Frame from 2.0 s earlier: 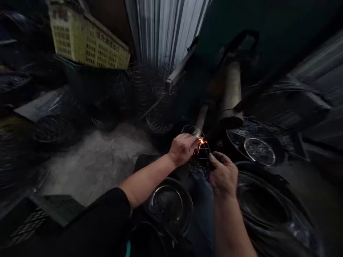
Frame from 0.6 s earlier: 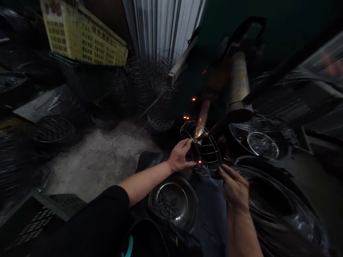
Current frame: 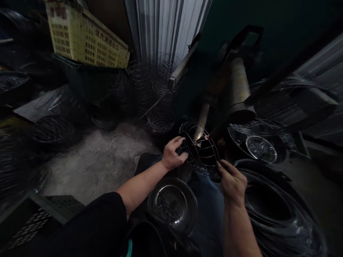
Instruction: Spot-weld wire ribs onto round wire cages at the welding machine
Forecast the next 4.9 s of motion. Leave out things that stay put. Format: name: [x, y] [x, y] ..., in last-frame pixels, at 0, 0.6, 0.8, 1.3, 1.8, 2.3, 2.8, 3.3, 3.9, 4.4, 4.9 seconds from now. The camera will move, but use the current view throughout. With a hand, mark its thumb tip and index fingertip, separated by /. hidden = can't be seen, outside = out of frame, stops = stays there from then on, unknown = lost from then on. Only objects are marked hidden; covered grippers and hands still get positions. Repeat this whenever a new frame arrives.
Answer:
left hand: [191, 153]/[190, 139] [205, 145]/[207, 145] [204, 142]/[206, 143] [199, 139]/[201, 137] [197, 160]/[196, 144] [194, 159]/[191, 142] [202, 153]/[201, 141] [203, 151]/[202, 141] [202, 150]/[203, 143] [201, 142]/[198, 137] [187, 166]/[193, 152]
right hand: [216, 162]/[217, 161] [217, 165]/[217, 164] [215, 165]/[216, 163] [216, 166]/[217, 164] [216, 171]/[217, 168] [216, 161]/[217, 159] [214, 164]/[215, 162] [213, 161]/[214, 159] [214, 161]/[216, 160] [211, 148]/[212, 147] [221, 177]/[223, 174]

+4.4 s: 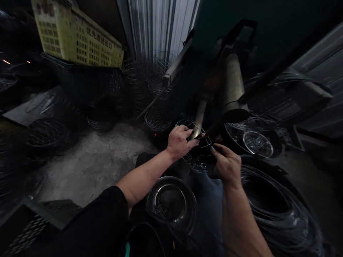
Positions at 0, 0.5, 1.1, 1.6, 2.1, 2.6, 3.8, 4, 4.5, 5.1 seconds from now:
left hand: [198, 140]/[195, 135] [185, 164]/[191, 150] [191, 163]/[190, 151] [193, 160]/[186, 142] [195, 152]/[187, 139] [198, 151]/[191, 144] [187, 140]/[188, 144] [185, 138]/[187, 143] [197, 165]/[198, 148] [200, 157]/[197, 142]
right hand: [209, 146]/[210, 144] [219, 174]/[221, 171] [215, 159]/[216, 156] [219, 157]/[222, 156] [214, 149]/[217, 148] [216, 146]/[219, 145] [216, 148]/[219, 146] [213, 142]/[215, 141] [215, 157]/[216, 154] [213, 147]/[213, 144]

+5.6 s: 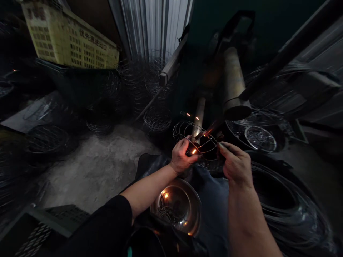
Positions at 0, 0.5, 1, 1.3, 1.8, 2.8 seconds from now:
left hand: [201, 156]/[194, 138] [198, 152]/[185, 133] [198, 152]/[186, 135] [196, 147]/[187, 140] [196, 148]/[187, 144] [189, 145]/[184, 145]
right hand: [217, 144]/[219, 142] [215, 143]/[217, 141] [221, 148]/[223, 145] [215, 141]/[218, 139] [224, 153]/[226, 149] [227, 155]/[228, 150]

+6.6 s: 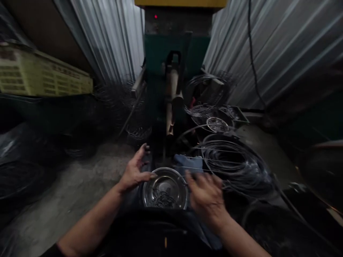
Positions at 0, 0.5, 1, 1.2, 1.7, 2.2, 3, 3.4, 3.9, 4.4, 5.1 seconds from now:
round wire cage: [180, 161] [163, 147] [156, 141] [157, 141] [159, 140] [165, 137] [174, 130] [166, 128] stops
short bent wire rib: hidden hidden hidden hidden hidden hidden hidden hidden [170, 181] [167, 181] [191, 182]
left hand: [154, 173]/[146, 145] [145, 151]/[142, 142] [141, 142]/[137, 142] [144, 140]/[140, 142] [149, 142]/[145, 140] [148, 137]/[146, 136] [160, 133]/[153, 132] [154, 130]/[145, 129] [156, 129]/[148, 128] [156, 130]/[147, 128] [157, 131]/[149, 132]
right hand: [194, 186]/[183, 172] [175, 149]/[185, 139] [162, 135]/[170, 132] [166, 132]/[171, 132] [171, 134]/[173, 132] unknown

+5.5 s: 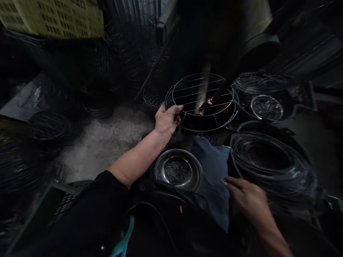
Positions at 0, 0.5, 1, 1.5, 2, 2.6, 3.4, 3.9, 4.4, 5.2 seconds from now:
round wire cage: [202, 102] [200, 102] [201, 100] [203, 93] [203, 92] [204, 90] [202, 91] stops
short bent wire rib: [223, 181] [219, 159] [215, 136] [203, 118] [205, 112] [206, 110] [207, 109] [201, 107] [204, 109] [205, 105]
left hand: [184, 106]/[170, 106] [183, 106]/[170, 106] [187, 103]/[173, 102] [190, 100]/[174, 93] [190, 97]/[176, 92] [191, 96]/[176, 91] [189, 93]/[174, 90] [183, 87]/[172, 81] [188, 91]/[170, 83] [187, 89]/[170, 83]
right hand: [225, 180]/[220, 179] [230, 183]/[223, 189] [219, 137]/[215, 135] [204, 119]/[205, 120] [205, 114]/[206, 115] [206, 113]/[206, 114] [206, 107]/[205, 108] [204, 111]/[203, 107] [205, 110]/[204, 111] [206, 108]/[206, 108]

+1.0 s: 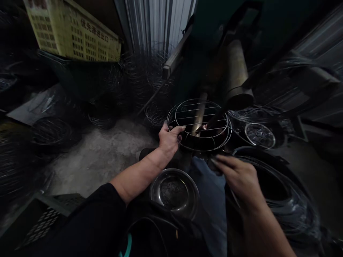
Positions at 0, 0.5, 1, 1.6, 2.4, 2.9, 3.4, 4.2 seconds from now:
round wire cage: [199, 125] [200, 119] stops
short bent wire rib: [211, 159] [201, 141] [203, 136] [203, 134] [204, 134] [199, 132] [201, 133] [202, 130]
left hand: [186, 127]/[174, 124] [189, 124]/[176, 116] [189, 122]/[177, 115] [190, 121]/[177, 115] [189, 118]/[176, 113] [184, 112]/[174, 105] [188, 116]/[173, 107] [187, 114]/[173, 107]
right hand: [215, 161]/[211, 159] [202, 142]/[202, 143] [202, 138]/[203, 138] [204, 138]/[203, 137] [203, 132]/[203, 132] [201, 136]/[201, 132] [202, 135]/[201, 134] [204, 133]/[204, 133]

